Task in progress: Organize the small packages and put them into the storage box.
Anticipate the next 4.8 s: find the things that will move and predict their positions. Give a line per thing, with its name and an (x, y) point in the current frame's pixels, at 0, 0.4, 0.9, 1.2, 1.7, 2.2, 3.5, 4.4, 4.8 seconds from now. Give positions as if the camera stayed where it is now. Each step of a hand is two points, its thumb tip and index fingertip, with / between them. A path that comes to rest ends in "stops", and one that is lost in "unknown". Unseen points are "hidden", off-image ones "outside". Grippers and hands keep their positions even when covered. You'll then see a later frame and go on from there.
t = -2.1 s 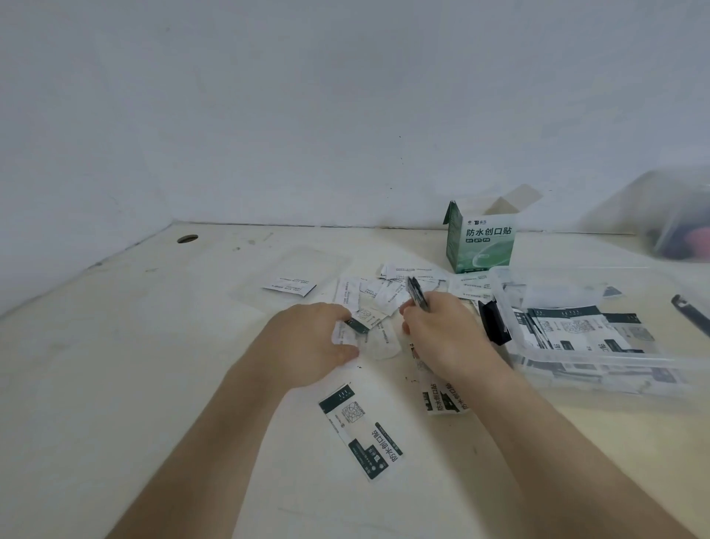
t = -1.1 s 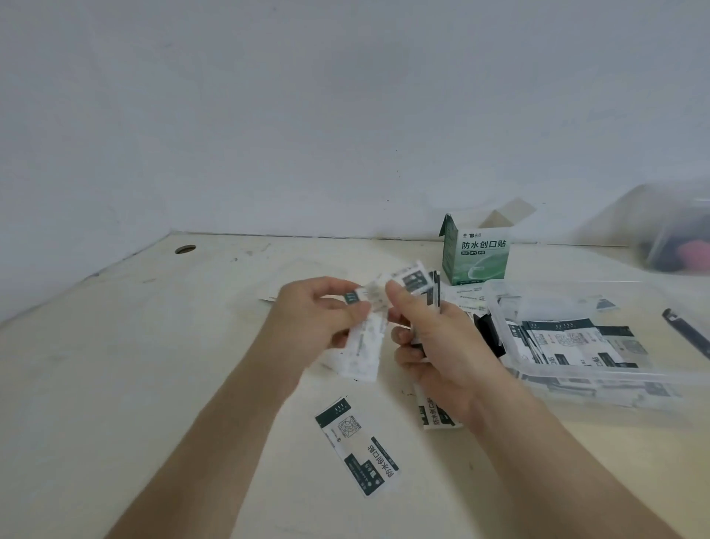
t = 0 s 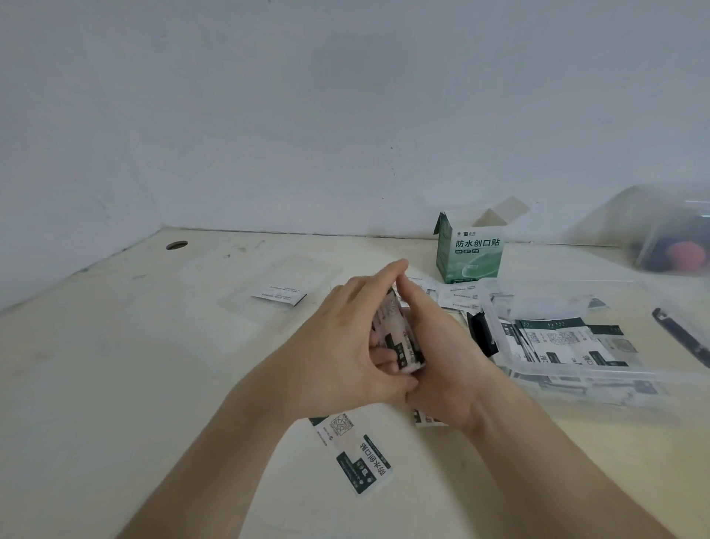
stack of green-and-white bandage packets: (396, 331) (383, 326) (351, 315) (342, 319) (371, 311) (405, 306) (612, 331) (578, 352) (583, 351)
left hand: (418, 379)/(414, 251) (393, 306)/(391, 288) (349, 309)/(348, 298) (352, 307)/(353, 306) (411, 370)/(407, 230) (452, 351)/(454, 250) (579, 351)/(598, 347) (567, 354)/(565, 357) (569, 358)/(580, 379)
right hand: (387, 269)/(357, 312) (381, 276)/(352, 301) (329, 338)/(367, 319) (338, 337)/(359, 334) (358, 301)/(363, 308) (397, 290)/(389, 305) (606, 326)/(655, 317) (597, 326)/(609, 332) (623, 348)/(638, 342)

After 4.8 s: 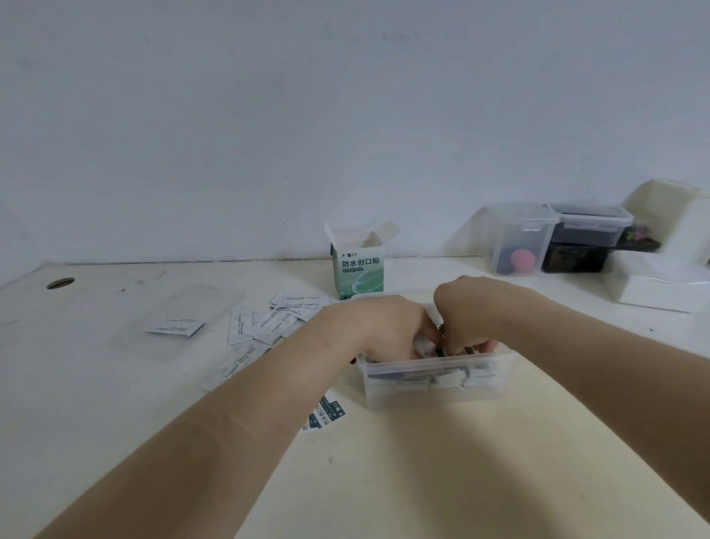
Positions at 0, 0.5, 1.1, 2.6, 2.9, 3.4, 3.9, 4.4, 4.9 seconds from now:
stack of green-and-white bandage packets: (428, 347) (424, 350) (425, 351) (397, 344) stops
stack of green-and-white bandage packets: hidden hidden hidden (275, 391) (277, 386) (285, 385) (269, 328) (286, 337) (275, 349)
green-and-white bandage packet: hidden hidden hidden (206, 372) (255, 325) (252, 345) hidden hidden hidden
left hand: (419, 354)/(425, 370) (391, 330)/(431, 353) (391, 329)/(418, 349) (248, 369)/(209, 386) (278, 337)/(253, 318) (237, 346)/(227, 357) (258, 329)/(271, 310) (275, 354)/(281, 316) (254, 307)/(262, 285)
right hand: (458, 340)/(464, 335) (431, 344)/(456, 362) (432, 346)/(448, 365) (268, 405)/(260, 346) (264, 408)/(263, 370) (256, 356)/(262, 363) (271, 309)/(264, 310) (280, 301)/(259, 299) (286, 301)/(247, 317)

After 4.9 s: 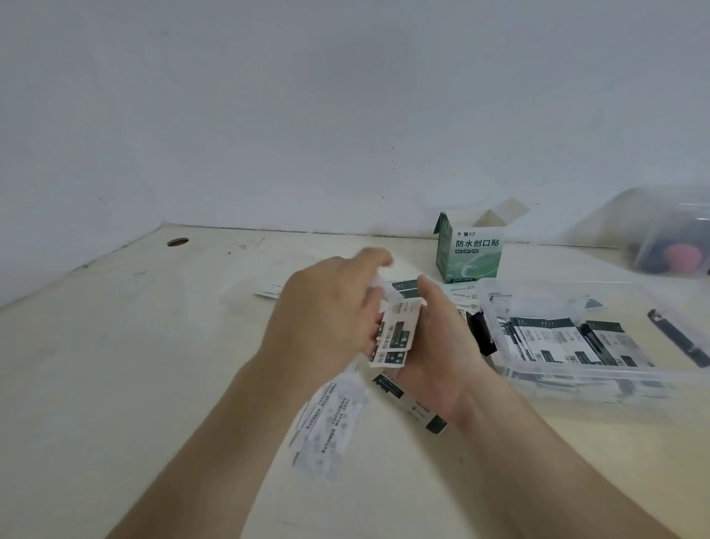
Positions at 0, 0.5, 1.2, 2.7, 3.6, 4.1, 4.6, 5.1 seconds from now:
stack of green-and-white bandage packets: (397, 328) (431, 323) (443, 324) (395, 332) (399, 312) (393, 304) (405, 325) (403, 348)
white-backed bandage packet: (332, 430) (332, 430) (332, 430) (311, 516) (319, 380) hidden hidden hidden
left hand: (385, 280)/(394, 258) (421, 295)/(424, 271) (384, 343)/(382, 326) outside/(364, 396) (290, 359)/(323, 333) (361, 275)/(349, 278) (402, 303)/(401, 281) (418, 394)/(447, 287)
right hand: (408, 278)/(362, 291) (405, 321)/(404, 300) (429, 314)/(419, 305) (356, 387)/(380, 324) (376, 319)/(391, 310) (375, 304)/(379, 299) (392, 297)/(374, 292) (365, 321)/(350, 316)

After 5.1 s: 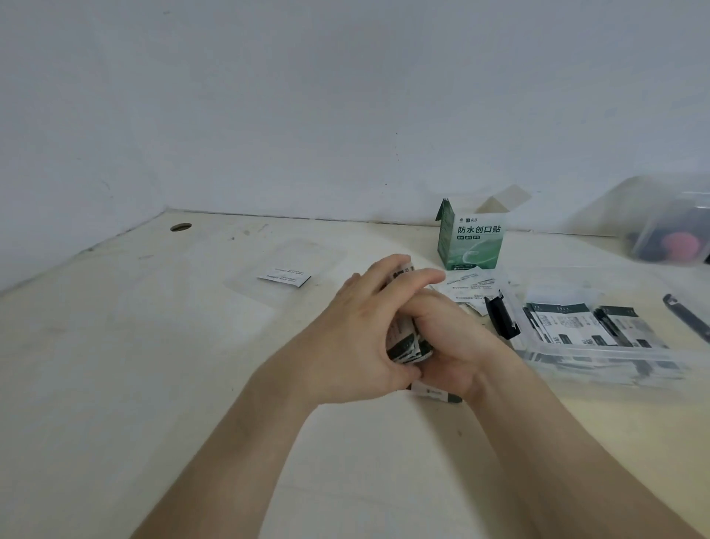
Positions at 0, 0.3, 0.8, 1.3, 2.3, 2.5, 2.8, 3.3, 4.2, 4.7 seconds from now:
stack of green-and-white bandage packets: (405, 328) (405, 323) (372, 289) (365, 278) (435, 266) (490, 269) (574, 263) (568, 294) (529, 314) (530, 318)
left hand: (419, 371)/(449, 268) (433, 330)/(428, 277) (346, 280)/(368, 255) (399, 268)/(385, 247) (454, 217)/(425, 198) (522, 340)/(505, 184) (579, 312)/(587, 204) (504, 266)/(534, 255) (494, 286)/(518, 276) (470, 310)/(471, 293)
right hand: (369, 301)/(354, 297) (369, 333)/(362, 311) (386, 298)/(368, 280) (381, 282)/(371, 270) (429, 287)/(437, 280) (470, 279)/(451, 260) (540, 247)/(522, 259) (533, 308)/(559, 303) (529, 298)/(528, 310) (507, 252)/(477, 248)

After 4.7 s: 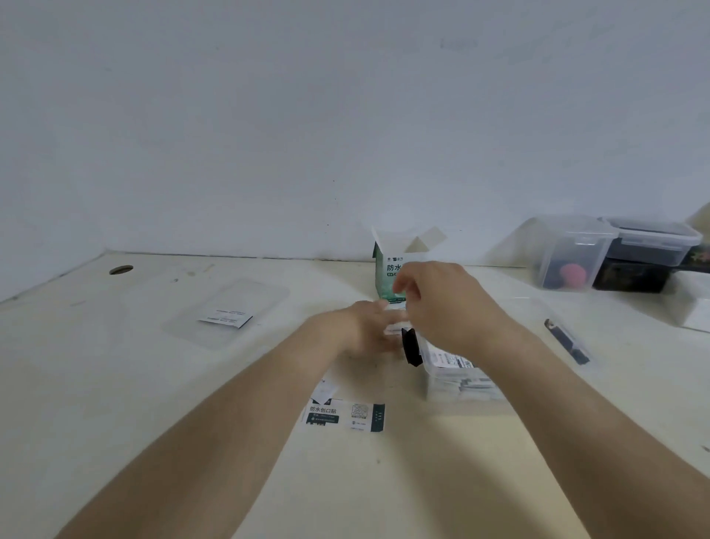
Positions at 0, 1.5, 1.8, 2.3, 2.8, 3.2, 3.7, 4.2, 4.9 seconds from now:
stack of green-and-white bandage packets: hidden (291, 337) (280, 325) (297, 325) (361, 308) (361, 304) (355, 309) (342, 316) (343, 324)
left hand: (397, 341)/(401, 324) (297, 347)/(292, 360) (280, 314)/(294, 310) (313, 320)/(319, 294) (336, 390)/(308, 373) (290, 346)/(270, 362) (306, 310)/(318, 322) (316, 335)/(323, 346) (345, 329)/(334, 345)
right hand: (415, 290)/(393, 287) (327, 329)/(321, 324) (331, 324)/(341, 302) (323, 292)/(322, 292) (353, 317)/(335, 308) (353, 320)/(341, 321) (321, 318)/(328, 313) (321, 307)/(315, 307) (327, 295)/(302, 304)

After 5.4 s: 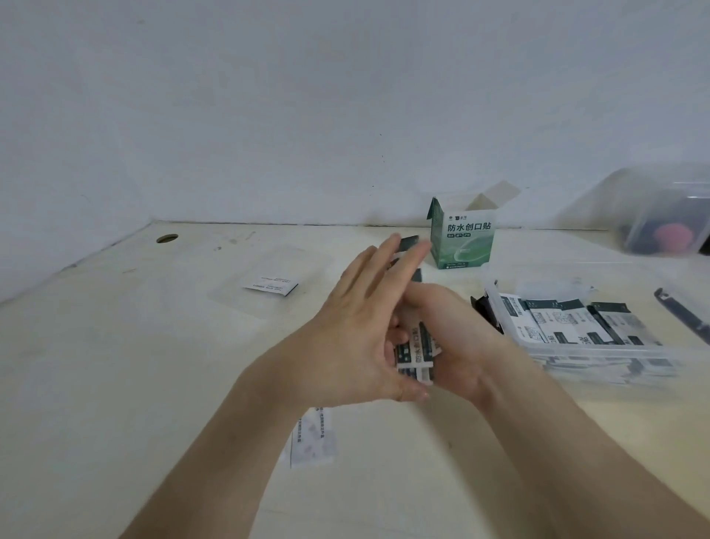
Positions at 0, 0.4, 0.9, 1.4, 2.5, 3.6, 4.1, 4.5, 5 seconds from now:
stack of green-and-white bandage packets: (413, 322) (407, 319) (383, 305) (384, 321) (386, 302) (369, 320) (366, 303) (373, 290) (471, 276)
left hand: (429, 399)/(433, 241) (422, 374)/(436, 265) (387, 345)/(371, 245) (314, 402)/(312, 346) (361, 309)/(366, 278) (367, 308)/(368, 291) (363, 281)/(368, 280) (355, 217)/(345, 258) (456, 186)/(430, 244)
right hand: (378, 294)/(384, 303) (376, 314)/(388, 318) (371, 317)/(364, 316) (378, 356)/(382, 337) (374, 269)/(358, 297) (376, 254)/(343, 312) (382, 289)/(372, 293) (384, 253)/(370, 278) (443, 301)/(482, 288)

